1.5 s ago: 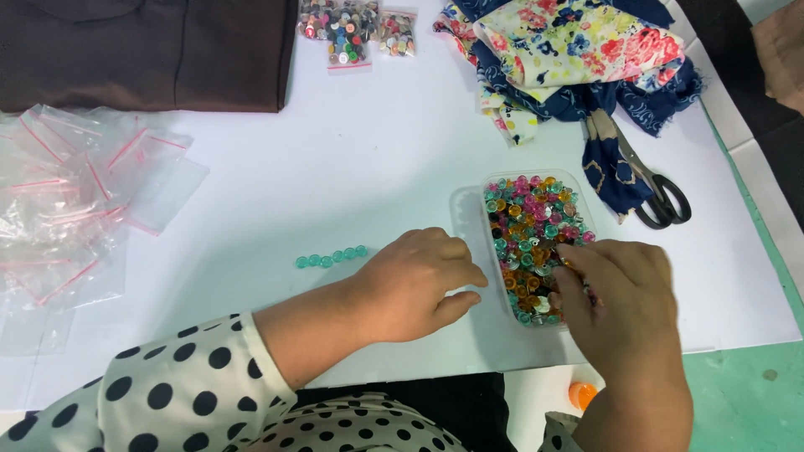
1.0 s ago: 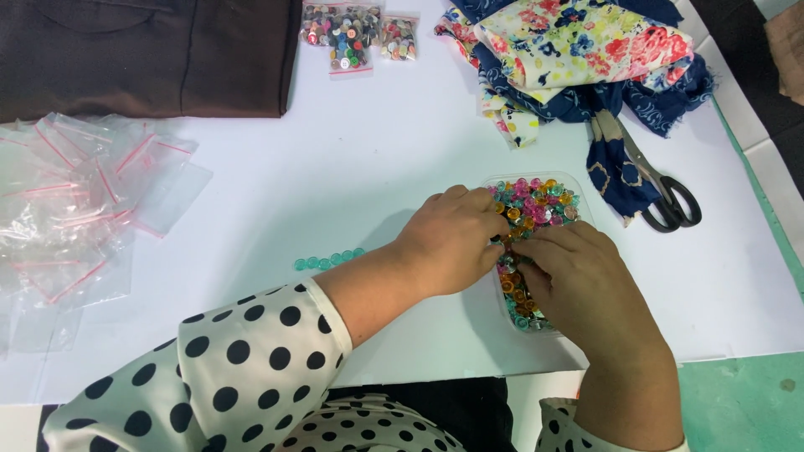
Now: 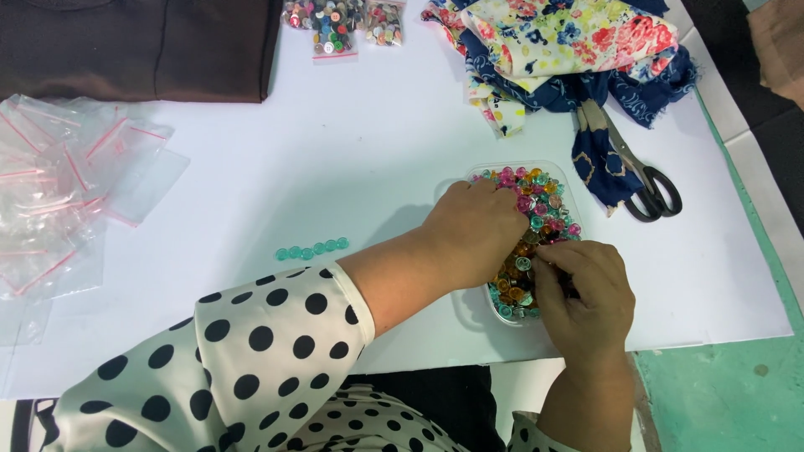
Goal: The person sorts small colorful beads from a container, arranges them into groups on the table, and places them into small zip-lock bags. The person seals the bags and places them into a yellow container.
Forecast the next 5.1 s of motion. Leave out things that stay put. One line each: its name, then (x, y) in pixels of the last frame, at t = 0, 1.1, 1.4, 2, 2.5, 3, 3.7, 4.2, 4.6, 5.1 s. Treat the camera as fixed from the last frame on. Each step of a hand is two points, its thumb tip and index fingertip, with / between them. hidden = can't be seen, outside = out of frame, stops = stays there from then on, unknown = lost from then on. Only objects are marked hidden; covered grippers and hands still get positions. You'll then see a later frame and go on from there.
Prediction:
left hand: (495, 234)/(500, 237) (502, 236)/(505, 234) (444, 244)/(455, 240) (280, 223)/(282, 220) (288, 243)/(293, 240) (283, 269)/(290, 234) (275, 262)/(283, 240) (278, 266)/(287, 238) (288, 265)/(293, 233) (420, 243)/(428, 233)
right hand: (545, 252)/(539, 252) (544, 251)/(540, 251) (547, 256)/(549, 255) (278, 213)/(265, 219) (311, 229)/(303, 235) (315, 258)/(298, 236) (324, 256)/(307, 245) (324, 257)/(307, 247) (335, 295)/(331, 278) (559, 231)/(541, 213)

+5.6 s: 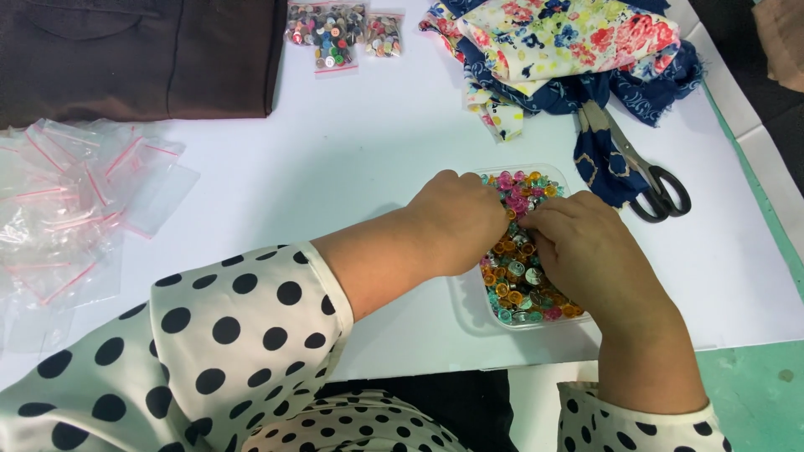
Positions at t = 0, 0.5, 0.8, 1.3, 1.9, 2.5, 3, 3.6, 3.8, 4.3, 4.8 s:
left hand: (462, 235)/(467, 248) (444, 208)/(448, 224) (307, 218)/(312, 229) (310, 231)/(311, 235) (313, 238)/(311, 250) (311, 240)/(319, 238) (309, 238)/(315, 236) (457, 224)/(453, 225) (474, 200)/(466, 208) (472, 197)/(473, 197) (379, 196)/(383, 196)
right hand: (541, 231)/(521, 222) (505, 254)/(498, 254) (348, 276)/(327, 277) (344, 230)/(328, 229) (351, 240)/(328, 235) (346, 240)/(321, 235) (351, 247)/(327, 242) (526, 219)/(511, 214) (514, 241)/(507, 221) (514, 230)/(503, 217) (362, 257)/(344, 256)

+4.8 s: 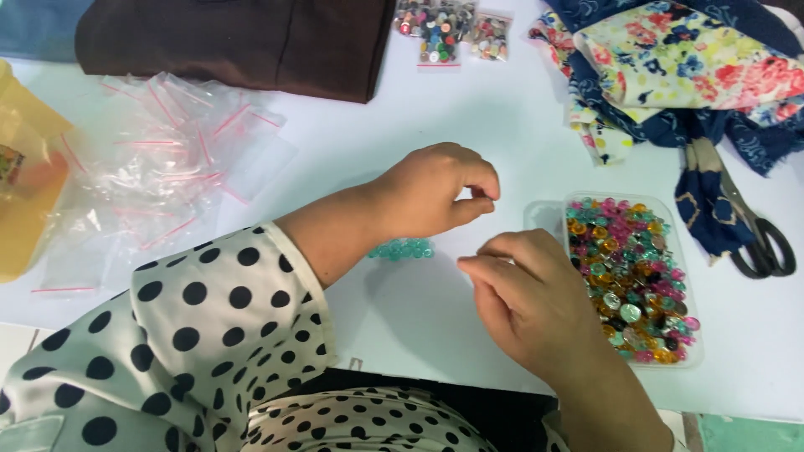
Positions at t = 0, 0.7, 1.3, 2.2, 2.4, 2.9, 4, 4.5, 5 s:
left hand: (485, 202)/(489, 203) (385, 219)/(393, 217) (381, 230)/(386, 231) (362, 238)/(379, 224) (365, 262)/(377, 226) (365, 268)/(377, 231) (368, 261)/(375, 233) (361, 257)/(372, 234) (361, 262)/(376, 238)
right hand: (478, 264)/(465, 260) (405, 226)/(393, 221) (441, 224)/(416, 220) (443, 233)/(420, 231) (440, 237)/(414, 234) (434, 237)/(409, 235) (418, 267)/(413, 237) (424, 262)/(418, 239) (411, 266)/(404, 236)

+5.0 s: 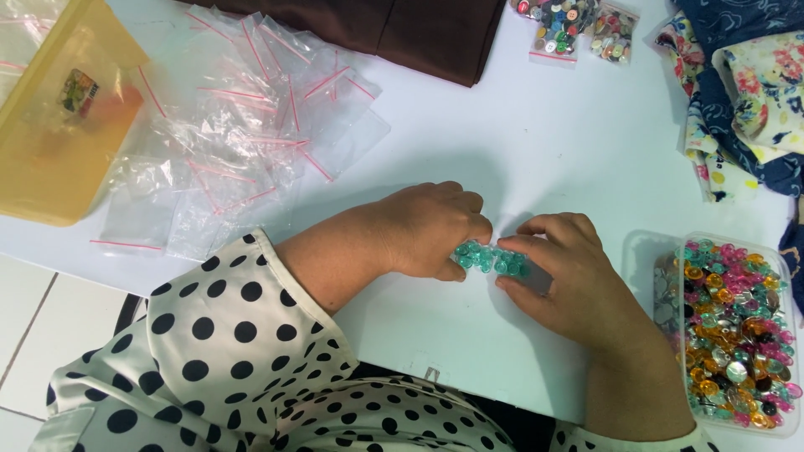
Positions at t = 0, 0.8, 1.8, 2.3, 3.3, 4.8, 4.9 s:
left hand: (456, 271)/(474, 246) (454, 266)/(474, 243) (614, 369)/(664, 340) (516, 244)/(539, 231) (453, 264)/(476, 248) (417, 345)/(440, 276) (380, 371)/(396, 303)
right hand: (505, 283)/(503, 249) (494, 260)/(502, 249) (716, 331)/(733, 328) (585, 303)/(596, 283) (703, 320)/(725, 307) (510, 277)/(505, 238) (502, 269)/(500, 237)

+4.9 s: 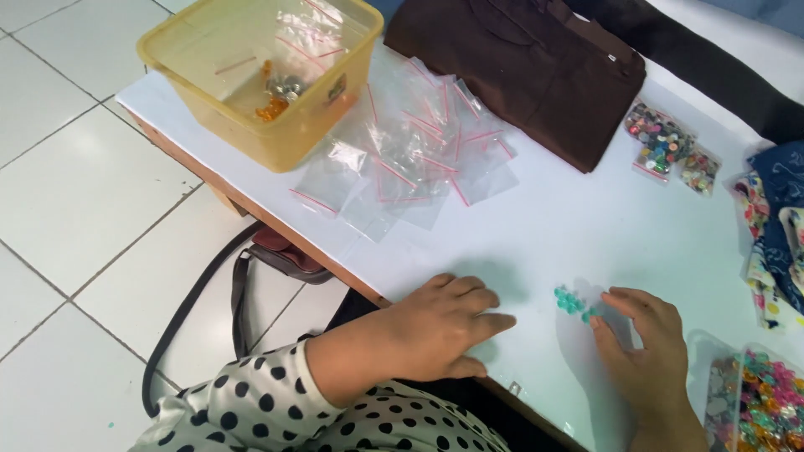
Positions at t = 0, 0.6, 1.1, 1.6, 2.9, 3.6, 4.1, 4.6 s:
small clear zip-lock bag: (484, 176) (482, 183) (590, 201) (616, 244) (595, 246) (617, 225) (606, 231) (592, 256)
left hand: (479, 374)/(509, 321) (436, 367)/(461, 319) (547, 213)/(571, 178) (610, 233)/(628, 220) (580, 234)/(583, 238) (599, 198)/(611, 176) (587, 200)/(604, 184) (585, 271)/(628, 235)
right hand: (596, 324)/(601, 297) (464, 218)/(472, 203) (602, 217)/(597, 217) (651, 247)/(642, 246) (615, 249)/(607, 246) (652, 248)/(650, 231) (643, 251)/(639, 236) (609, 254)/(609, 244)

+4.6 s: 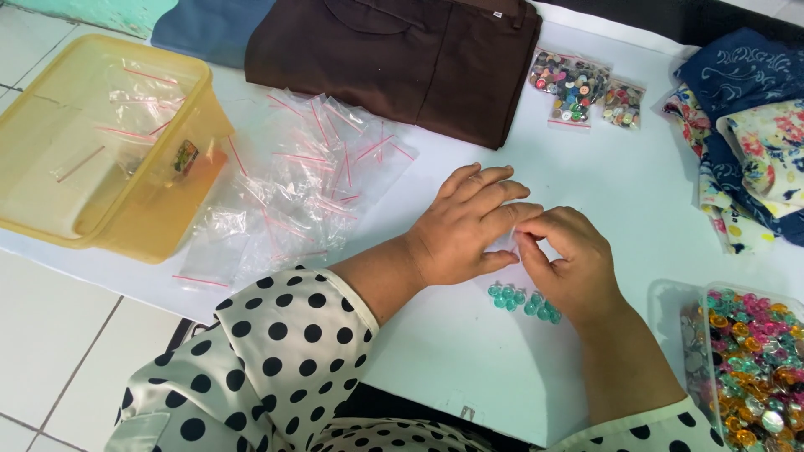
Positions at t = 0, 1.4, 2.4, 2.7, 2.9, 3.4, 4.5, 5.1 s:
small clear zip-lock bag: (513, 239) (498, 243) (498, 234) (496, 231) (496, 232) (491, 204) (502, 240) (498, 217)
pinch of teal beads: hidden (542, 295) (540, 296) (536, 294) (554, 246) hidden hidden hidden
pinch of teal beads: hidden hidden hidden (527, 306) (527, 306) (527, 306) (529, 240) hidden
left hand: (511, 256)/(534, 210) (509, 274)/(525, 221) (511, 271)/(524, 214) (509, 266)/(519, 210) (510, 270)/(522, 214) (507, 238)/(510, 187) (515, 276)/(532, 221) (514, 246)/(518, 194)
right hand: (522, 235)/(516, 226) (555, 296)/(545, 292) (545, 305)/(524, 298) (546, 300)/(535, 301) (552, 261)/(548, 250) (538, 259)/(535, 257) (539, 246)/(536, 230) (512, 313)/(509, 293)

